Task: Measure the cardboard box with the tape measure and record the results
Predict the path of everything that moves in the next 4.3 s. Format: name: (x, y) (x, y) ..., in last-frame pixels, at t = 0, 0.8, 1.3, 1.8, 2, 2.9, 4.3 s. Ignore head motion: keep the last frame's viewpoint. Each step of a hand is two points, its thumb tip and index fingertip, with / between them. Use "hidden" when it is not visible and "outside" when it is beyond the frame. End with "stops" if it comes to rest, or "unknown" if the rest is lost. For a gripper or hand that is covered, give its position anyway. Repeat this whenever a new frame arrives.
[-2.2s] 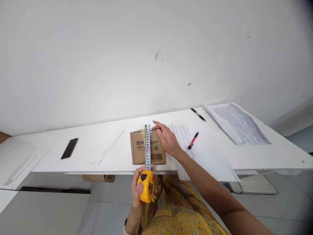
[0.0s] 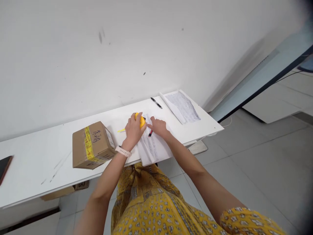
red and black pen: (152, 131) (159, 115) (160, 117) (161, 118) (160, 117) stops
left hand: (144, 123)/(141, 113) (161, 150)/(155, 134) (164, 159)/(164, 156) (158, 137)/(158, 129) (157, 140)/(155, 131) stops
right hand: (148, 123)/(152, 119) (152, 115)/(152, 119) (154, 116)/(154, 120) (152, 118)/(154, 118) (152, 119)/(156, 122) stops

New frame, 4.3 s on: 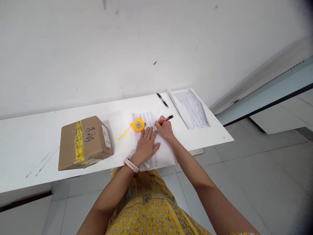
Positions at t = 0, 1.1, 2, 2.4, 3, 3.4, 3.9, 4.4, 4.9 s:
yellow tape measure: (138, 125) (138, 125) (139, 125) (139, 148) (91, 198) (89, 221) (91, 213) (87, 212) (11, 195)
red and black pen: (164, 120) (165, 119) (152, 126) (149, 133) stops
right hand: (157, 122)/(161, 125) (157, 121)/(161, 124) (159, 123)/(152, 118) (152, 126)/(145, 125) (82, 185)/(92, 178) (77, 112)/(87, 119) (73, 132)/(78, 134) (76, 128)/(82, 129) (100, 154)/(106, 156)

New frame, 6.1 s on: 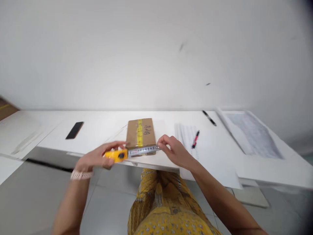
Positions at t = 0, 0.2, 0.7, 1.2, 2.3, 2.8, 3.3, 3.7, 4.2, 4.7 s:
yellow tape measure: (116, 156) (143, 183) (193, 180) (127, 162) (145, 160) (151, 164) (150, 164) (141, 177) (170, 186) (176, 147)
small cardboard box with yellow tape: (141, 136) (141, 136) (141, 136) (141, 136) (144, 136) (144, 135) (144, 136) (141, 136) (138, 128) (138, 128)
left hand: (116, 161)/(128, 144) (135, 199)/(151, 173) (190, 183)/(194, 168) (129, 164)/(124, 152) (147, 160)/(146, 149) (157, 168)/(153, 155) (156, 167)/(152, 155) (144, 182)/(139, 161) (168, 198)/(166, 170) (184, 153)/(174, 126)
right hand: (160, 143)/(161, 147) (180, 152)/(181, 158) (236, 149)/(226, 146) (158, 151)/(161, 135) (154, 121)/(144, 118) (154, 120)/(144, 120) (155, 121)/(144, 120) (150, 133)/(144, 127) (204, 139)/(188, 133) (205, 136)/(201, 135)

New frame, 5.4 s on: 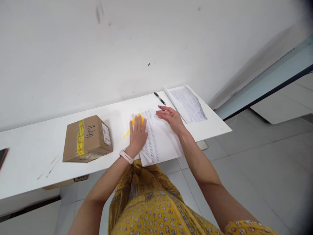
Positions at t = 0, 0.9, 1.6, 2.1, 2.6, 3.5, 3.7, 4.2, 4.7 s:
red and black pen: (163, 111) (162, 119) stops
left hand: (146, 133)/(146, 121) (154, 135)/(156, 136) (155, 137)/(154, 129) stops
right hand: (161, 113)/(160, 110) (154, 117)/(155, 119) (154, 120)/(158, 123) stops

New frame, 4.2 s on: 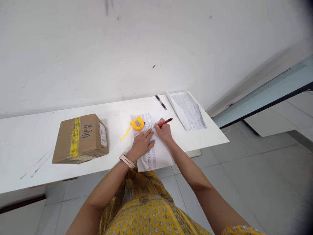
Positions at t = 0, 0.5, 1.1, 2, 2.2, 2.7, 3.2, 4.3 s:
yellow tape measure: (137, 123) (137, 123) (139, 124) (84, 195) (68, 219) (83, 198) (31, 216) (27, 176)
red and black pen: (164, 123) (164, 122) (153, 129) (145, 135) stops
left hand: (153, 141)/(154, 133) (153, 141)/(154, 133) (143, 129)/(140, 121) (88, 205)/(76, 177) (53, 232)/(75, 189) (55, 209)/(81, 190) (8, 227)/(42, 186) (14, 179)/(45, 159)
right hand: (156, 124)/(160, 127) (157, 124)/(160, 127) (156, 126)/(151, 123) (76, 175)/(86, 169) (67, 133)/(78, 133) (75, 124)/(78, 126) (77, 119)/(84, 120) (88, 155)/(97, 151)

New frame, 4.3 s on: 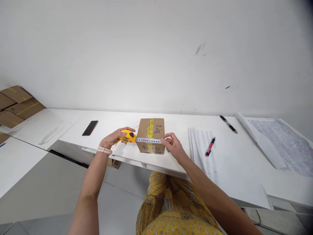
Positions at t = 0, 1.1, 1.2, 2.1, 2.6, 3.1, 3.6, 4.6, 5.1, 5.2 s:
yellow tape measure: (128, 136) (131, 150) (135, 145) (147, 140) (151, 147) (151, 149) (155, 170) (212, 133) (203, 136) (203, 136)
small cardboard box with yellow tape: (151, 136) (149, 129) (148, 127) (148, 126) (149, 123) stops
red and black pen: (210, 147) (210, 147) (210, 147) (210, 147) (210, 147) (210, 147) (210, 147) (215, 145) (243, 137) (251, 140)
left hand: (128, 134)/(135, 131) (128, 150)/(134, 141) (134, 144)/(138, 136) (149, 137)/(150, 133) (156, 148)/(153, 141) (152, 150)/(151, 141) (158, 177)/(156, 157) (213, 138)/(214, 125) (210, 161)/(210, 141) (210, 165)/(210, 146)
right hand: (161, 139)/(164, 139) (151, 130)/(149, 123) (151, 123)/(149, 118) (150, 112)/(150, 115) (151, 108)/(152, 113) (151, 108)/(152, 113) (175, 128)/(165, 128) (216, 136)/(214, 134) (236, 134)/(236, 136) (236, 133)/(233, 139)

